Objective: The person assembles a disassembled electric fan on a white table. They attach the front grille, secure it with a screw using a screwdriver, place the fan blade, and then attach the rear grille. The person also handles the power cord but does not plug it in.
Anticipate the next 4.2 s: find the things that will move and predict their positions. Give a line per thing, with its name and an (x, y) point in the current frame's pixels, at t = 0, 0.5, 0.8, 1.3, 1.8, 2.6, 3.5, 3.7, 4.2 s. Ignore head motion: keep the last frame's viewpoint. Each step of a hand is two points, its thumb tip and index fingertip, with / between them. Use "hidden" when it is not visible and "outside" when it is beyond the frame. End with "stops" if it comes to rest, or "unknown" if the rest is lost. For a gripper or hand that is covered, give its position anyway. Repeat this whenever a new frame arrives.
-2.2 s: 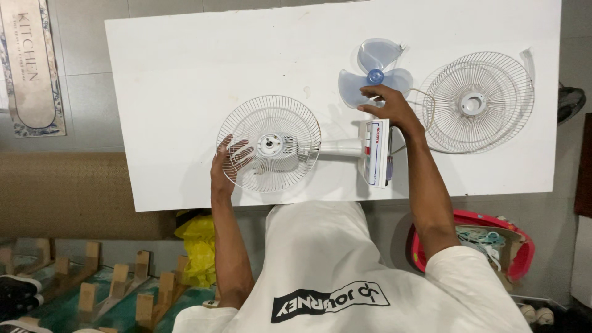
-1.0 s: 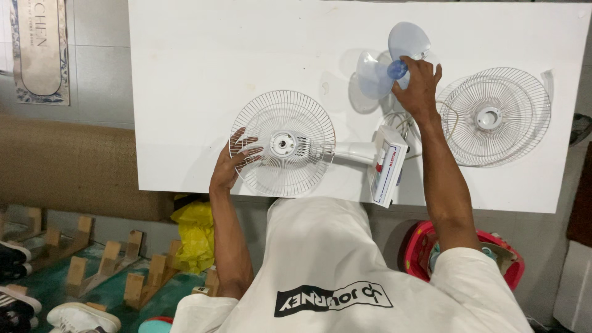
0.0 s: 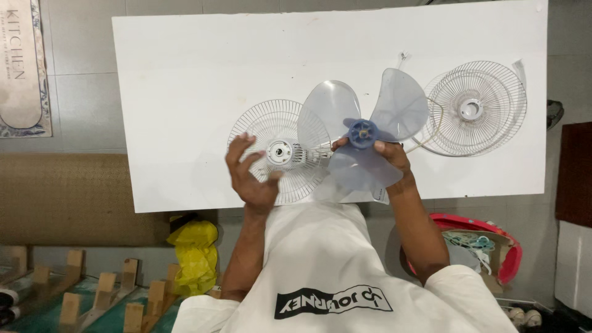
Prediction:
translucent blue three-blade fan propeller: (363, 133) (334, 144) (331, 143) (319, 135) (297, 139) (283, 146) stops
left hand: (286, 174)/(260, 151) (335, 153)/(329, 140) (334, 151)/(330, 144) (314, 146)/(308, 140) (294, 150)/(280, 132) (230, 162)/(228, 154) (253, 158)/(243, 147) (256, 158)/(246, 148) (266, 159)/(254, 150)
right hand: (377, 146)/(347, 123) (343, 155)/(335, 137) (341, 154)/(332, 137) (323, 147)/(319, 127) (304, 154)/(300, 124) (290, 159)/(284, 138) stops

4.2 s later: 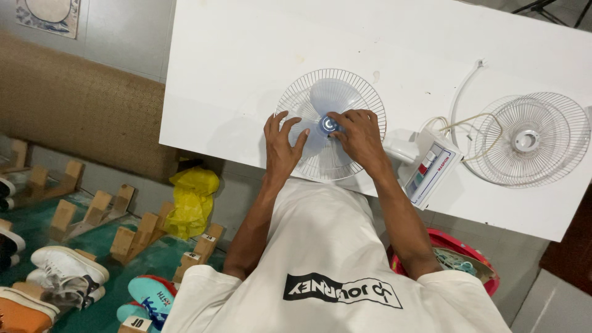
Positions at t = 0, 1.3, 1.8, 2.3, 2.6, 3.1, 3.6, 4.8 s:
translucent blue three-blade fan propeller: (328, 124) (348, 126) (344, 128) (351, 127) (354, 128) (357, 127) (377, 131) (403, 143)
left hand: (307, 132)/(299, 120) (293, 121)/(290, 109) (280, 119)/(280, 107) (278, 121)/(283, 106) (279, 121)/(284, 106) (284, 119)/(288, 105) (295, 114)/(305, 105) (354, 148)/(354, 123)
right hand: (331, 135)/(329, 115) (317, 167)/(319, 151) (361, 134)/(367, 119) (340, 156)/(342, 143) (365, 113)/(363, 91) (361, 111)/(359, 97) (362, 161)/(363, 159) (346, 155)/(365, 126)

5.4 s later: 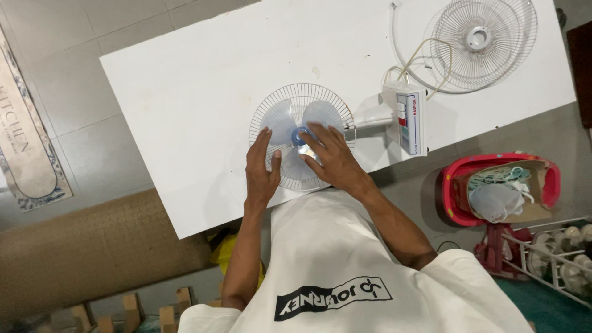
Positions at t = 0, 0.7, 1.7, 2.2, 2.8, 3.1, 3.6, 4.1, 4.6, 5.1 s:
white wire front grille with logo cap: (479, 38) (479, 38) (479, 38) (479, 38) (479, 38) (479, 38) (479, 38) (479, 38) (485, 4) (473, 15)
left hand: (278, 151)/(269, 132) (286, 166)/(284, 146) (350, 157)/(339, 126) (401, 153)/(390, 118) (415, 140)/(399, 105) (415, 133)/(397, 98) (462, 105)/(440, 68) (474, 62)/(451, 37) (454, 39)/(428, 19) (423, 36)/(394, 27)
right hand: (302, 158)/(301, 133) (344, 174)/(339, 169) (431, 153)/(440, 134) (455, 153)/(473, 134) (450, 140)/(465, 125) (446, 129)/(460, 115) (471, 91)/(483, 76) (498, 49)/(510, 29) (503, 13)/outside (508, 12)/outside

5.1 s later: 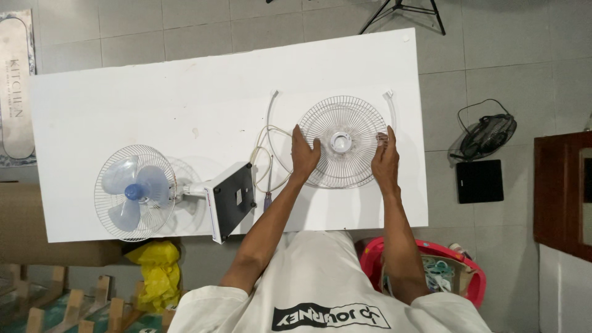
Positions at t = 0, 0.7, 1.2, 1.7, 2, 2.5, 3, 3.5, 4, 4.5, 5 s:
white wire front grille with logo cap: (341, 142) (352, 143) (357, 144) (317, 155) (279, 158) (234, 165) (210, 163) (187, 161) (180, 161) (171, 170) (161, 183)
left hand: (317, 140)/(295, 126) (314, 137)/(296, 122) (281, 136)/(277, 120) (184, 162)/(206, 141) (126, 176)/(158, 154) (65, 188)/(103, 165) (34, 196)/(71, 171) (35, 204)/(59, 179) (36, 208)/(56, 181) (26, 186)/(70, 162) (38, 183)/(48, 166)
right hand: (382, 143)/(389, 128) (396, 149)/(399, 131) (402, 162)/(409, 145) (340, 179)/(353, 158) (281, 195)/(293, 169) (205, 212)/(218, 187) (166, 215)/(175, 189) (142, 205)/(147, 178) (141, 208)/(140, 181) (94, 234)/(76, 217) (91, 238)/(57, 218)

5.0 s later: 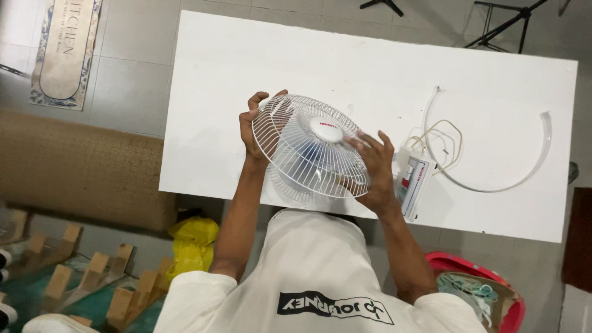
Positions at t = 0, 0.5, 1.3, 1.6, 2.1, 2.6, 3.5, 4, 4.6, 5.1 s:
white wire front grille with logo cap: (313, 145) (325, 147) (332, 152) (328, 163) (325, 173) (327, 165) (322, 155) (325, 155) (328, 159) (330, 160)
left hand: (255, 110)/(266, 94) (266, 138)/(277, 98) (290, 127)/(291, 111) (298, 125)/(301, 113) (322, 132)/(329, 117) (310, 116)/(316, 107) (273, 133)/(287, 115) (272, 122)/(292, 118) (286, 130)/(297, 123) (288, 130)/(300, 123)
right hand: (333, 178)/(358, 143) (353, 182)/(398, 141) (367, 194)/(402, 164) (391, 185)/(389, 163) (373, 154)/(371, 143) (368, 145)/(367, 145) (373, 153)/(379, 154) (367, 160)/(381, 145) (364, 163)/(378, 149) (372, 162)/(380, 150)

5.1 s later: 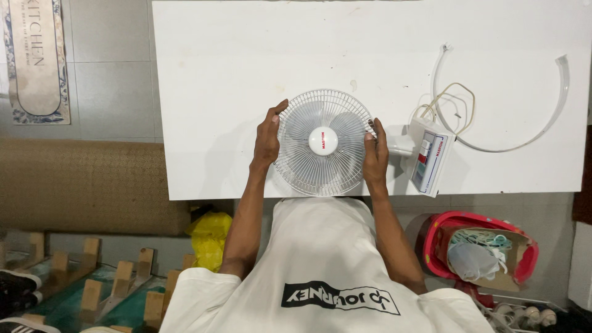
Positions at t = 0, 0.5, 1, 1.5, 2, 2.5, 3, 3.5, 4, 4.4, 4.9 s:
white wire front grille with logo cap: (324, 142) (327, 144) (325, 142) (330, 141) (334, 142) (338, 148) stops
left hand: (275, 115)/(287, 104) (276, 117)/(286, 106) (268, 127)/(279, 111) (274, 126)/(280, 109) (282, 130)/(284, 112) (281, 127)/(284, 112) (274, 126)/(273, 110) (295, 143)/(294, 121) (324, 160)/(326, 136) (342, 170)/(345, 146) (411, 189)/(416, 162)
right hand: (369, 135)/(376, 120) (367, 135)/(376, 119) (369, 134)/(378, 118) (367, 135)/(379, 118) (368, 135)/(372, 121) (371, 135)/(368, 123) (378, 137)/(378, 124) (375, 168)/(373, 156) (378, 192)/(374, 183) (412, 206)/(403, 194) (477, 202)/(466, 191)

